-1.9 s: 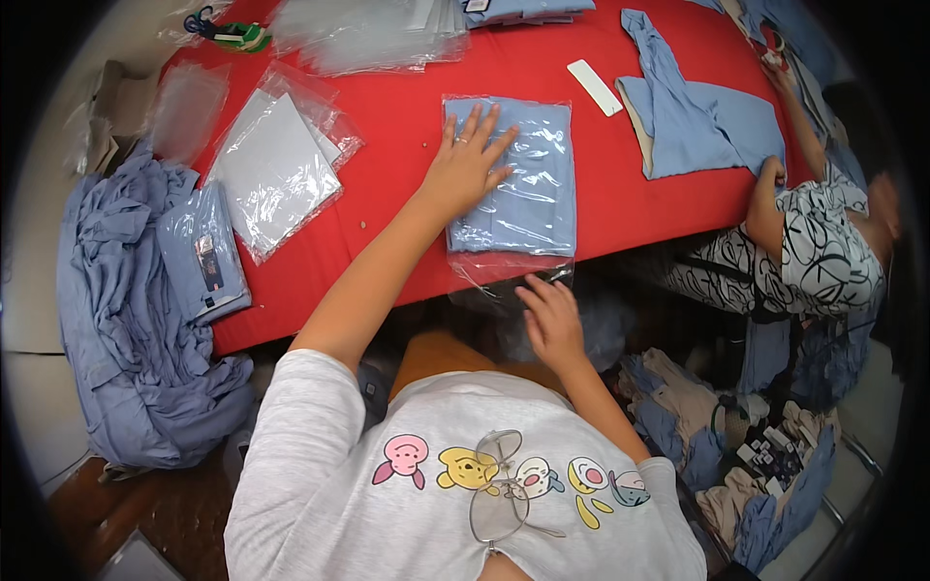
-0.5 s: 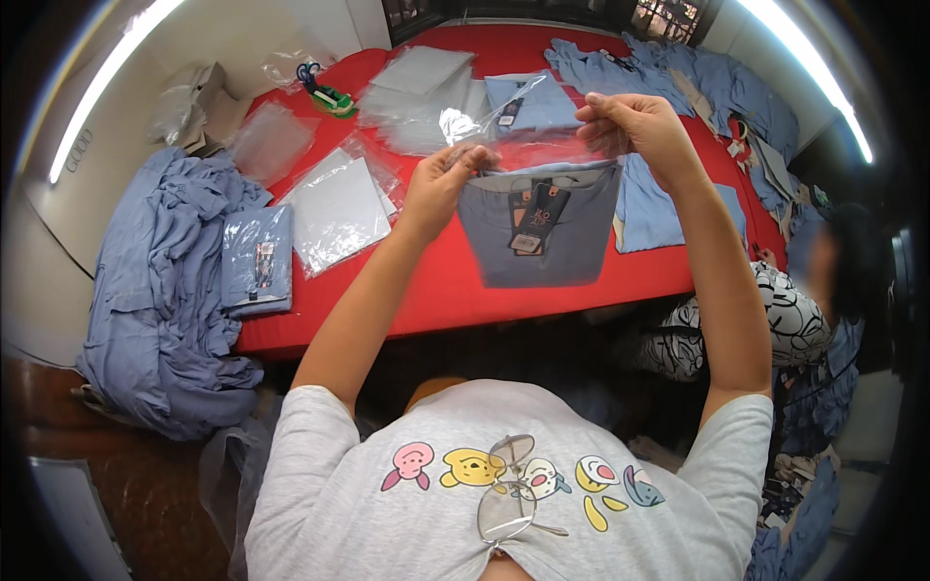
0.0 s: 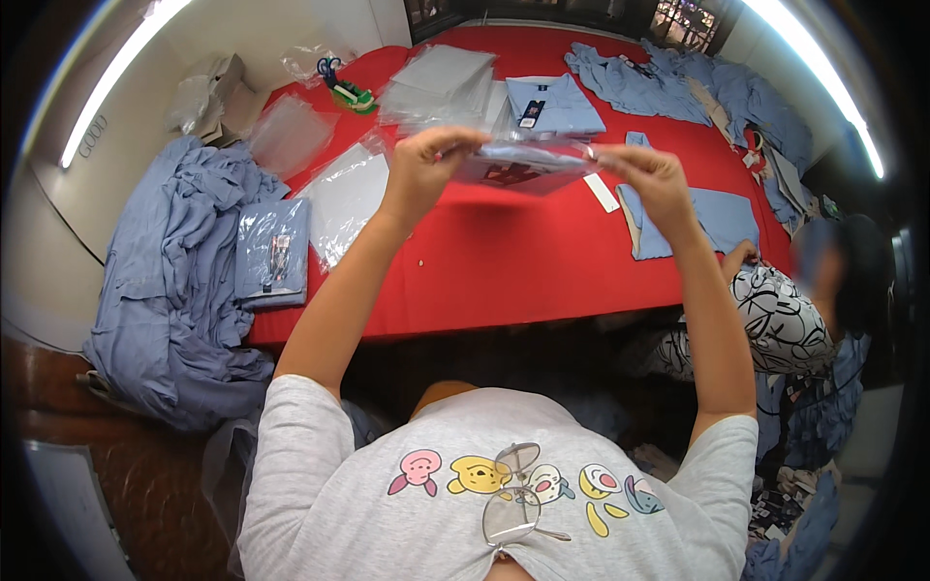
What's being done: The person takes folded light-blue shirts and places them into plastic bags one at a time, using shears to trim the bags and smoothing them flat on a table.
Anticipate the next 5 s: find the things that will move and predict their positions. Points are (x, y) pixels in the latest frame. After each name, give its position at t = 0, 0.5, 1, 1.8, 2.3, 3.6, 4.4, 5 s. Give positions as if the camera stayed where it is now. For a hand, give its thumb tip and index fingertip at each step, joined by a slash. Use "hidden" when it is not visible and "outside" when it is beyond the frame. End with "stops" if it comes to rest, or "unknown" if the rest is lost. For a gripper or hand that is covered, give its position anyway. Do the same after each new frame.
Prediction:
light-blue shirt in clear plastic bag: (526, 164) (501, 255) (507, 249) (508, 250) (510, 251) (512, 257) (476, 283) (477, 289)
left hand: (466, 146)/(481, 138) (452, 329)/(454, 323) (465, 248)/(468, 252) (506, 243)/(509, 215) (504, 246)/(508, 218) (498, 251)/(497, 237) (449, 288)/(453, 288) (439, 309)/(438, 296)
right hand: (605, 163)/(591, 153) (536, 342)/(529, 329) (547, 271)/(543, 275) (508, 244)/(515, 215) (509, 249)/(516, 219) (557, 212)/(573, 211) (543, 321)/(542, 304) (509, 312)/(505, 309)

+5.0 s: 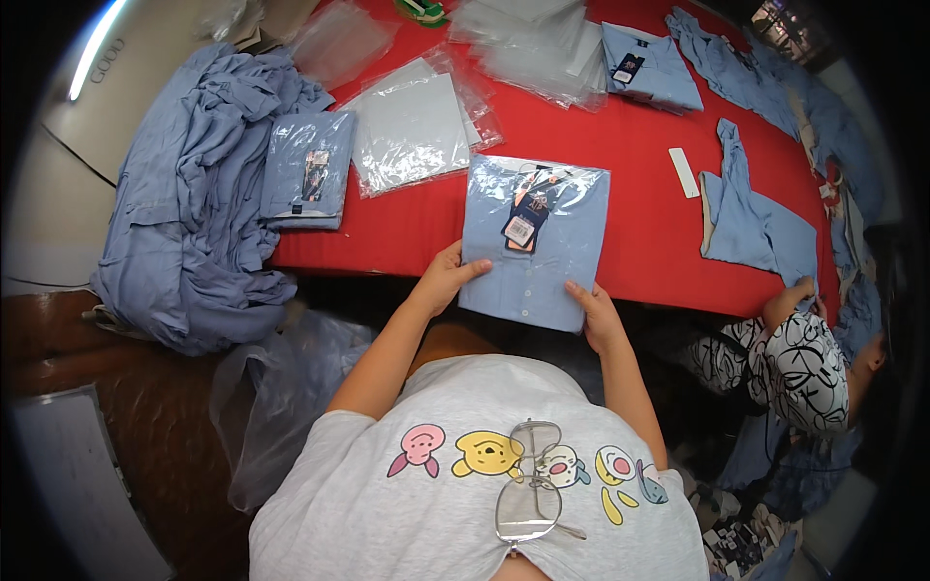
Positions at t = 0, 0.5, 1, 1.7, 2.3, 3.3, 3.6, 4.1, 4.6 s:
light-blue shirt in clear plastic bag: (533, 243) (364, 193) (310, 159) (318, 124) (331, 127) stops
folded light-blue shirt with tag: (650, 67) (650, 67) (650, 67) (650, 67) (650, 67) (650, 67) (650, 67) (655, 64) (628, 115)
clear plastic bag: (343, 42) (343, 42) (343, 42) (343, 42) (343, 42) (354, 77) (492, 247) (598, 275) (690, 327)
left hand: (491, 262)/(492, 246) (339, 221)/(342, 201) (318, 229)/(320, 173) (362, 128)/(358, 102) (341, 81)/(333, 73) (342, 83)/(334, 71) (394, 38)/(392, 33) (632, 89)/(629, 98) (589, 154)/(582, 148)
right hand: (567, 282)/(560, 274) (418, 207)/(428, 190) (355, 200)/(363, 175) (503, 246)/(505, 238) (515, 147)/(522, 138) (427, 80)/(436, 69) (560, 290)/(570, 277) (657, 308)/(661, 302) (723, 280)/(719, 282)

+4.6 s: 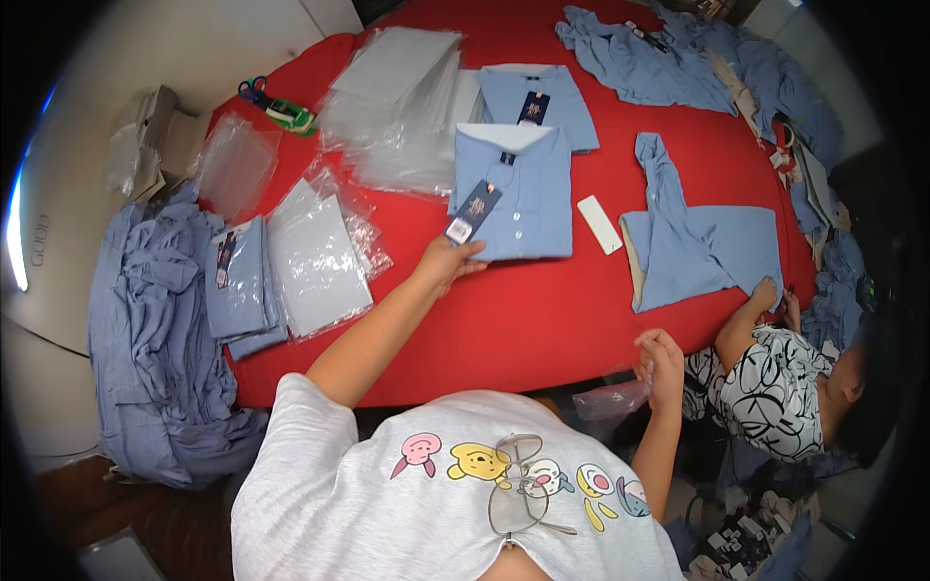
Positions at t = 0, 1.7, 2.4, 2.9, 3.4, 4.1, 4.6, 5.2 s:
folded light-blue shirt with tag: (513, 193) (460, 341) (456, 342) (457, 346) (455, 346) (466, 335) stops
clear plastic bag: (613, 401) (531, 384) (533, 432) (514, 413) (497, 428) (514, 417) (497, 430) (497, 432)
left hand: (484, 244)/(478, 235) (446, 282)/(440, 272) (457, 348)/(447, 319) (482, 371)/(481, 319) (469, 424)/(467, 419) (433, 307)/(430, 302) (392, 383)/(396, 389) (427, 364)/(414, 351)
right hand: (646, 344)/(641, 347) (524, 288)/(534, 285) (545, 377)/(548, 376) (524, 360)/(524, 337) (548, 416)/(544, 389) (474, 374)/(457, 341) (486, 377)/(460, 340) (490, 387)/(476, 362)

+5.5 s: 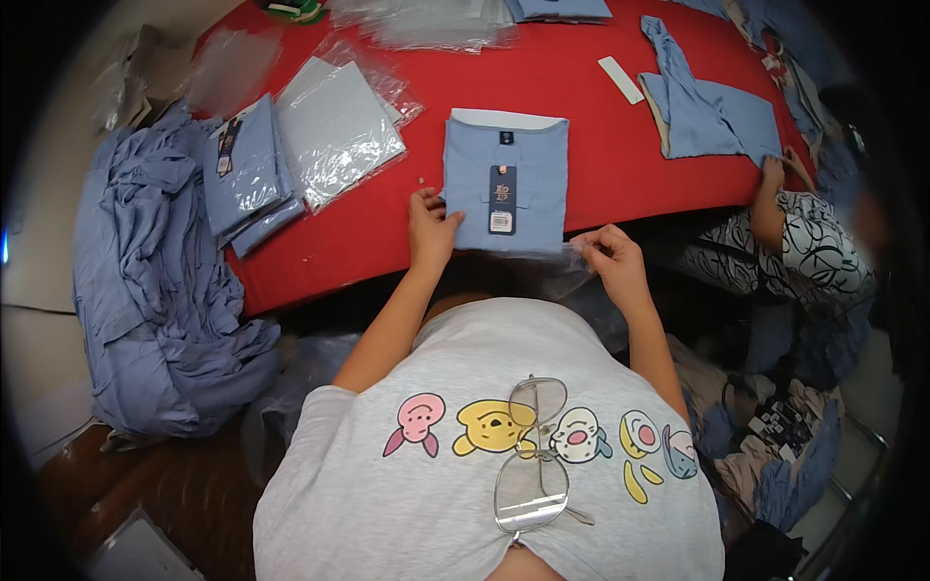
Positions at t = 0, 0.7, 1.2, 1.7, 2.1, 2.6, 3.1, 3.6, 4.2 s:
clear plastic bag: (552, 273) (605, 232) (573, 253) (570, 252) (542, 263) (582, 270) (684, 299) (656, 298) (582, 273)
left hand: (470, 208)/(440, 189) (579, 223)/(587, 198) (548, 217)/(549, 209) (527, 303)/(535, 247) (514, 312)/(534, 255) (544, 301)/(552, 250) (646, 353)/(679, 327) (623, 270)/(643, 263) (536, 263)/(553, 262)
right hand: (582, 246)/(578, 235) (672, 214)/(662, 206) (631, 266)/(632, 252) (632, 199)/(635, 202) (561, 221)/(565, 210) (651, 261)/(641, 268) (713, 362)/(707, 352) (697, 322)/(684, 298) (628, 290)/(629, 284)

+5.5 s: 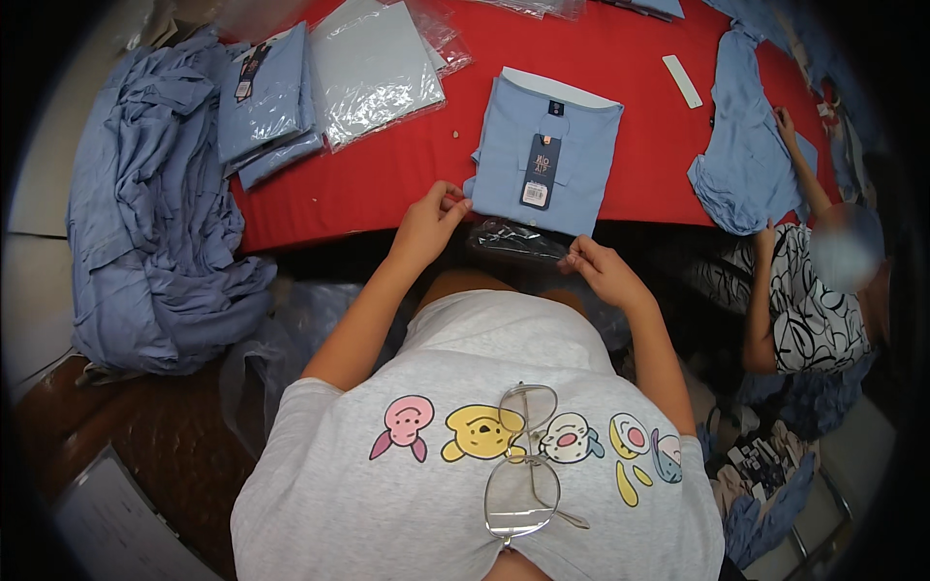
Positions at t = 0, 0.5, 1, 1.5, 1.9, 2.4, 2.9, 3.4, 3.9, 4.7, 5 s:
clear plastic bag: (520, 245) (533, 266) (540, 283) (543, 282) (557, 275) (553, 269) (596, 280) (393, 186) (377, 190) (392, 192) (383, 194)
small blue thread shears: hidden hidden hidden hidden hidden hidden hidden hidden outside (591, 188) (587, 257)
left hand: (473, 208)/(464, 210) (503, 239)/(498, 220) (531, 238)/(527, 237) (527, 240)/(525, 237) (522, 236)/(534, 218) (523, 231)/(533, 214) (586, 286)/(591, 201) (363, 163)/(361, 157) (333, 180)/(326, 173) (405, 160)/(407, 136) (518, 244)/(518, 226)
right hand: (570, 256)/(574, 262) (573, 277)/(576, 279) (581, 284)/(584, 285) (581, 282)/(586, 282) (580, 248)/(597, 255) (577, 238)/(594, 245) (600, 257)/(602, 243) (345, 37)/(335, 31) outside (589, 196)/(577, 181) (577, 261)/(581, 257)

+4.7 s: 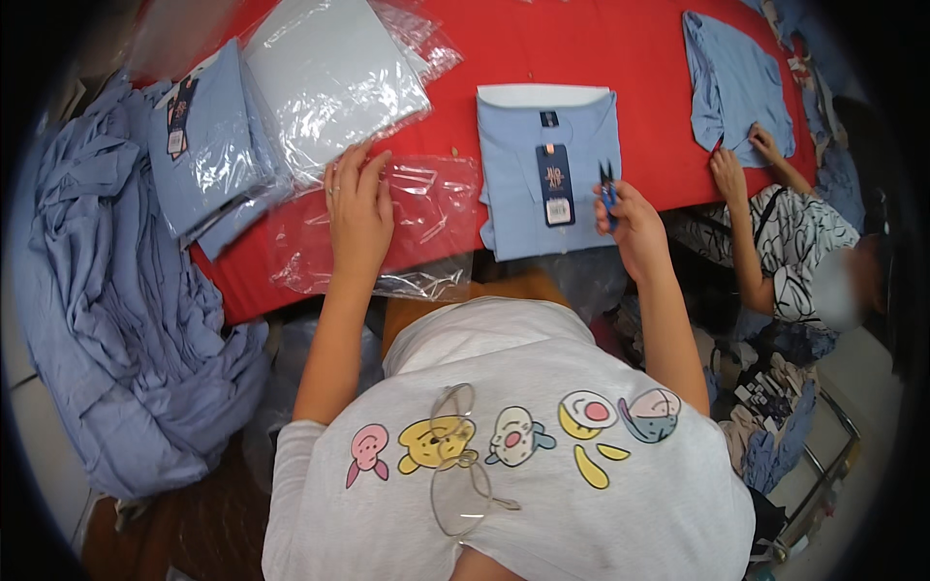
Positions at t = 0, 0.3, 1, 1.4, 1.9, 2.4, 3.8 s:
small blue thread shears: (609, 193) (603, 257) (567, 253) (562, 250) (635, 232) (556, 247) (564, 224)
left hand: (395, 189)/(393, 161) (539, 261)/(539, 245) (544, 252)/(546, 249) (546, 258)/(548, 256) (549, 292)/(543, 285) (530, 225)/(541, 235) (531, 225)/(540, 228)
right hand: (609, 204)/(590, 185) (595, 263)/(595, 256) (563, 263)/(567, 246) (559, 259)/(559, 248) (624, 233)/(619, 222) (562, 253)/(561, 237) (560, 229)/(559, 217)

